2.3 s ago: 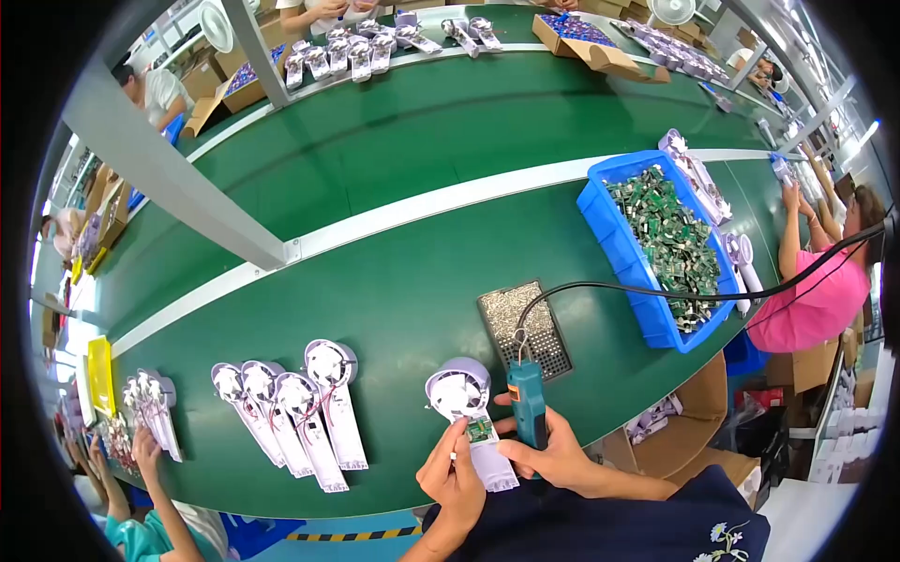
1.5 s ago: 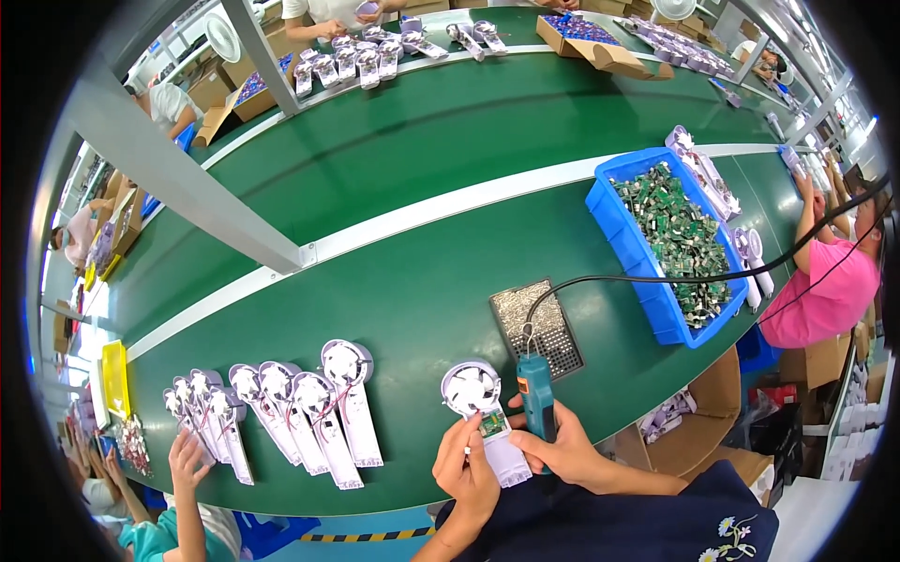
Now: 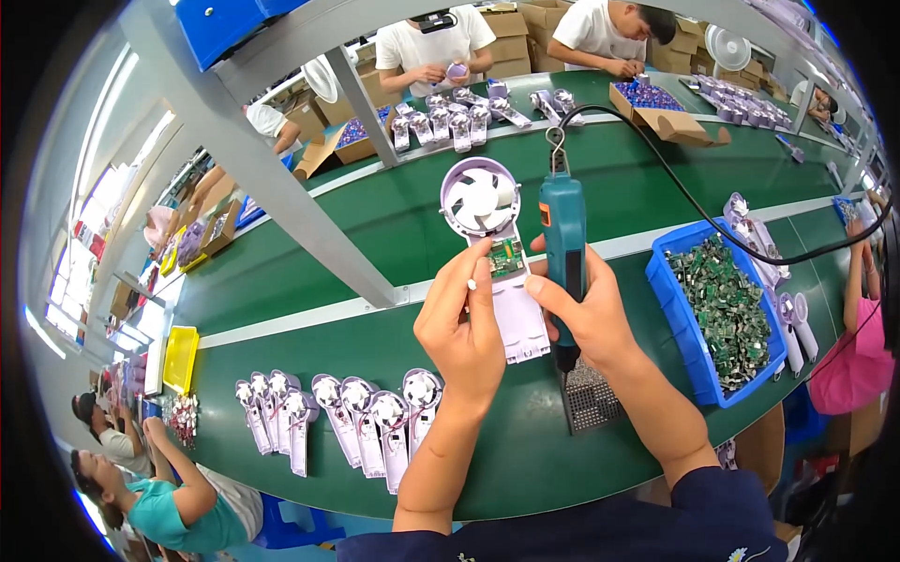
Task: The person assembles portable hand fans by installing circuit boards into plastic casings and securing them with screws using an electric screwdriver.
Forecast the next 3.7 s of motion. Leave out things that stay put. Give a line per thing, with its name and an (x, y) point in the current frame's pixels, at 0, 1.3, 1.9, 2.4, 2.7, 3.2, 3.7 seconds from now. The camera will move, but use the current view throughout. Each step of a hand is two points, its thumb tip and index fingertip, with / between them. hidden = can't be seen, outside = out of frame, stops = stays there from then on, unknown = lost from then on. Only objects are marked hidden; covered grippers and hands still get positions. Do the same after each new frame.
teal electric screwdriver: (564, 256) (579, 254) (577, 254) (567, 261) (664, 302) (627, 456) (606, 452)
lilac hand fan casing: (496, 253) (506, 257) (501, 254) (504, 264) (508, 378) (541, 426) (545, 424)
small green circuit board: (506, 257) (518, 268) (512, 263) (513, 268) (513, 385) (544, 434) (549, 430)
left hand: (485, 263)/(484, 239) (491, 275)/(488, 251) (487, 272)/(484, 247) (489, 276)/(488, 252) (496, 391)/(496, 373) (543, 447)/(536, 426) (543, 447)/(538, 424)
right hand: (529, 282)/(533, 245) (530, 286)/(546, 245) (523, 297)/(539, 252) (524, 297)/(534, 260) (711, 292)/(643, 245) (639, 531)/(643, 416) (609, 528)/(620, 406)

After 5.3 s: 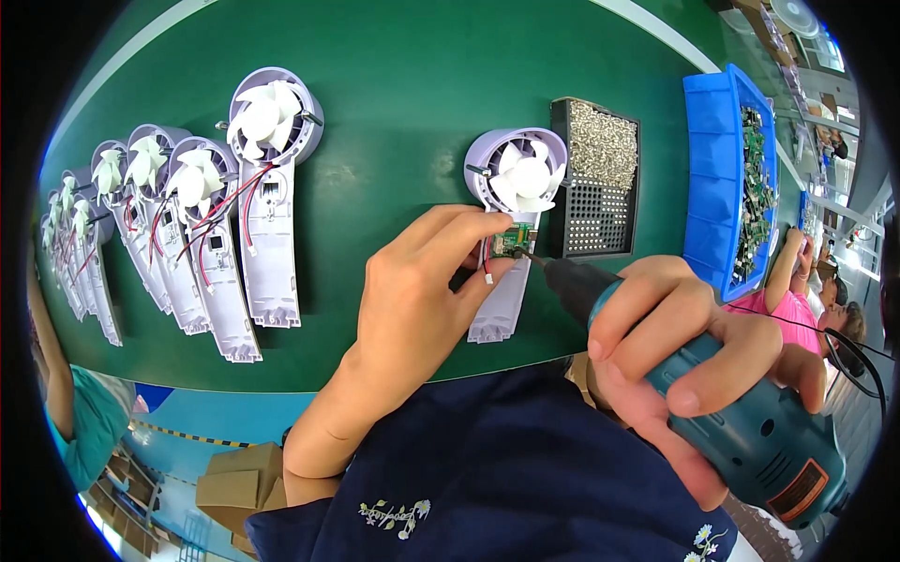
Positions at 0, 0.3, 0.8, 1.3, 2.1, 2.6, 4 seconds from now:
teal electric screwdriver: (710, 393) (707, 392) (716, 391) (722, 379) (700, 412) (718, 394) (558, 257)
lilac hand fan casing: (512, 225) (509, 225) (504, 225) (503, 224) (499, 225) (508, 223) (491, 240)
small green circuit board: (513, 240) (512, 240) (509, 240) (506, 241) (505, 242) (513, 239) (496, 253)
right hand: (680, 515)/(838, 386) (667, 515)/(830, 376) (676, 510)/(834, 374) (681, 517)/(841, 366) (660, 518)/(830, 411) (681, 517)/(843, 371) (506, 291)/(520, 226)

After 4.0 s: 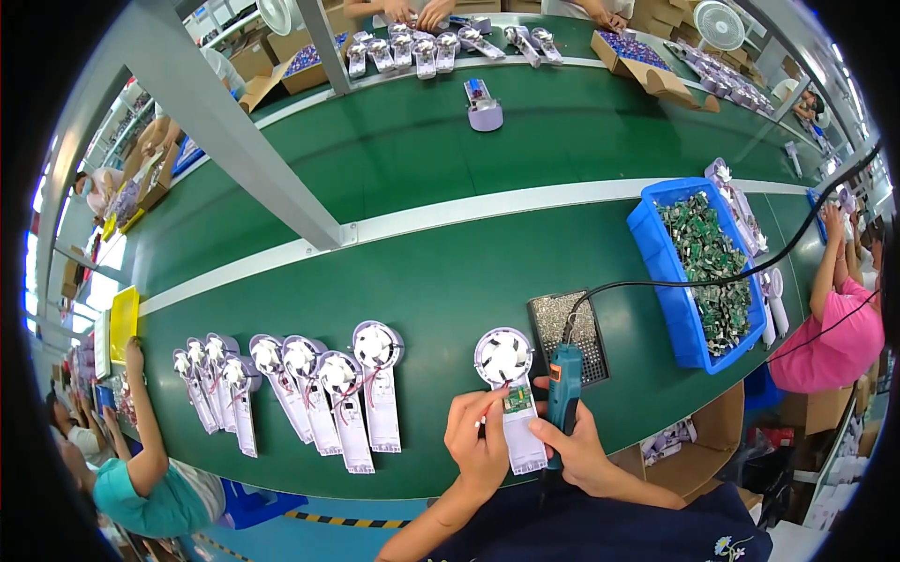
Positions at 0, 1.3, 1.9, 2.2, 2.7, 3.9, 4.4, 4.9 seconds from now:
teal electric screwdriver: (564, 393) (544, 388) (545, 391) (558, 386) (560, 391) (539, 400) (540, 401) (528, 402)
small green circuit board: (517, 400) (499, 404) (510, 412) (517, 403) (523, 410) (510, 412) (509, 413) (501, 412)
left hand: (497, 401)/(501, 390) (475, 399)/(484, 394) (479, 405)/(485, 404) (490, 396)/(495, 387) (496, 408)/(498, 399) (507, 426)/(503, 399) (506, 427)/(502, 400) (499, 429)/(492, 404)
right hand: (529, 423)/(538, 380) (513, 423)/(521, 383) (512, 424)/(524, 397) (522, 416)/(536, 375) (515, 423)/(532, 391) (520, 433)/(526, 400) stops

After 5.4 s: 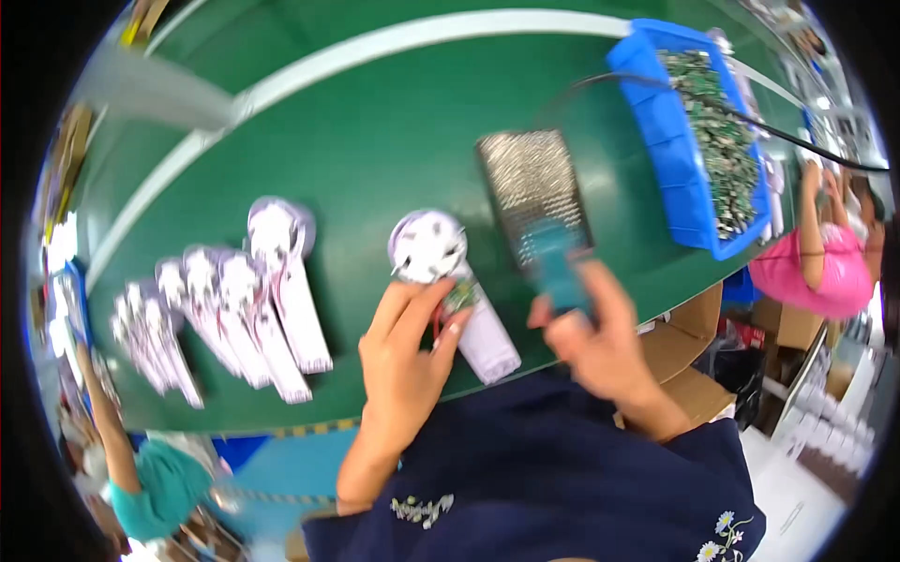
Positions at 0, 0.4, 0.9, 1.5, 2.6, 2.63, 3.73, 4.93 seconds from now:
teal electric screwdriver: (560, 274) (650, 391) (643, 378) (632, 392) (766, 301) (767, 299) (789, 245) (663, 299)
right hand: (542, 322)/(550, 264) (663, 502)/(779, 354) (661, 496)/(768, 326) (636, 503)/(758, 351) (781, 335)/(786, 263) (782, 336)/(787, 265) (787, 224)/(794, 195) (558, 375)/(612, 240)

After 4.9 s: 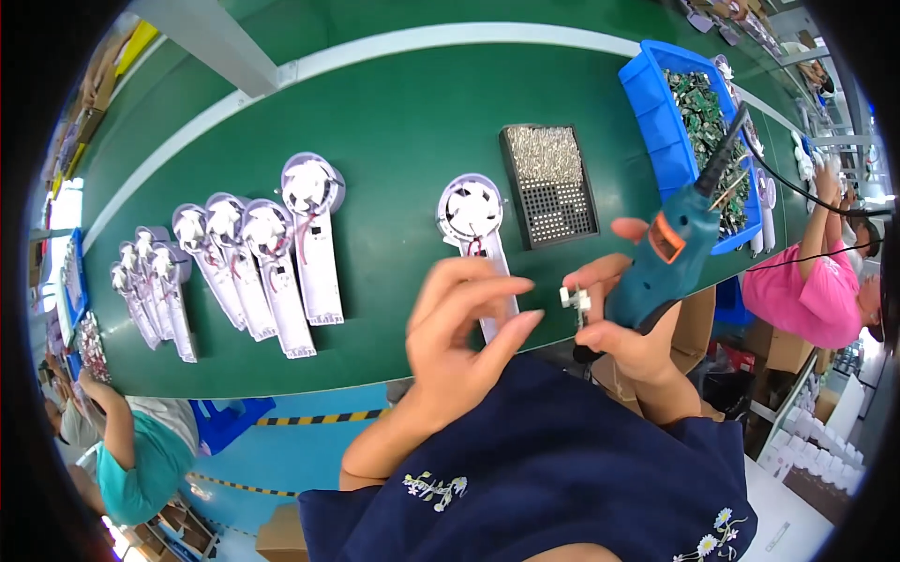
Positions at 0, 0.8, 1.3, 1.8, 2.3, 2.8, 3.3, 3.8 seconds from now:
teal electric screwdriver: (664, 264) (568, 239) (528, 249) (554, 230) (521, 229) (508, 233) (701, 259) (630, 292)
small green circuit board: (577, 303) (528, 262) (488, 264) (484, 259) (486, 255) (482, 259) (492, 260) (492, 256)
left hand: (524, 319)/(516, 285) (495, 284)/(503, 249) (470, 266)/(463, 257) (467, 262)/(456, 255) (467, 267)/(455, 258) (467, 275)/(463, 257) (486, 281)/(483, 253) (491, 279)/(488, 251)
right hand: (569, 332)/(621, 212) (544, 279)/(554, 224) (513, 293)/(520, 213) (509, 277)/(536, 218) (493, 270)/(521, 214) (488, 275)/(519, 213) (761, 378)/(729, 258) (698, 414)/(637, 262)

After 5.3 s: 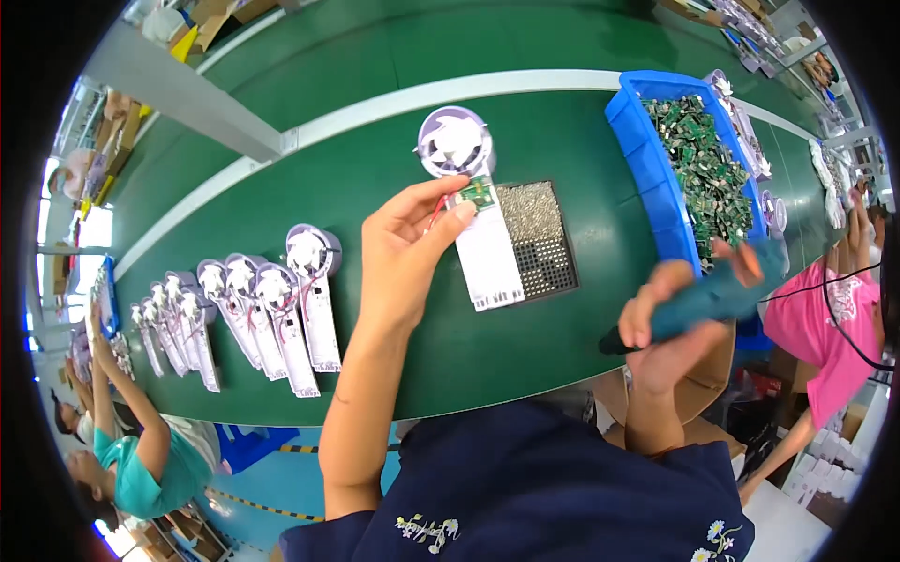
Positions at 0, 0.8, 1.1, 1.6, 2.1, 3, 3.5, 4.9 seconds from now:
teal electric screwdriver: (699, 299) (590, 267) (604, 246) (678, 87) (707, 108) (569, 283) (543, 289) (565, 298)
lilac hand fan casing: (472, 201) (520, 262) (539, 237) (546, 105) (563, 104) stops
small green circuit board: (475, 194) (526, 269) (547, 243) (550, 103) (564, 101) stops
small green circuit board: hidden hidden hidden hidden hidden (505, 324) (505, 336) (510, 343)
lilac hand fan casing: (315, 294) (315, 294) (315, 294) (315, 294) (315, 294) (315, 294) (315, 294) (406, 327)
left hand: (466, 217)/(460, 186) (515, 290)/(506, 253) (532, 255)/(524, 219) (544, 107)/(540, 93) (599, 172)/(597, 130) (489, 343)/(487, 314) (488, 344)/(491, 320) (457, 400)/(447, 369)
right hand: (705, 332)/(712, 240) (546, 298)/(555, 239) (569, 274)/(576, 220) (670, 128)/(680, 101) (681, 152)/(686, 114) (516, 338)/(525, 272) (512, 332)/(510, 298) (518, 358)/(519, 301)

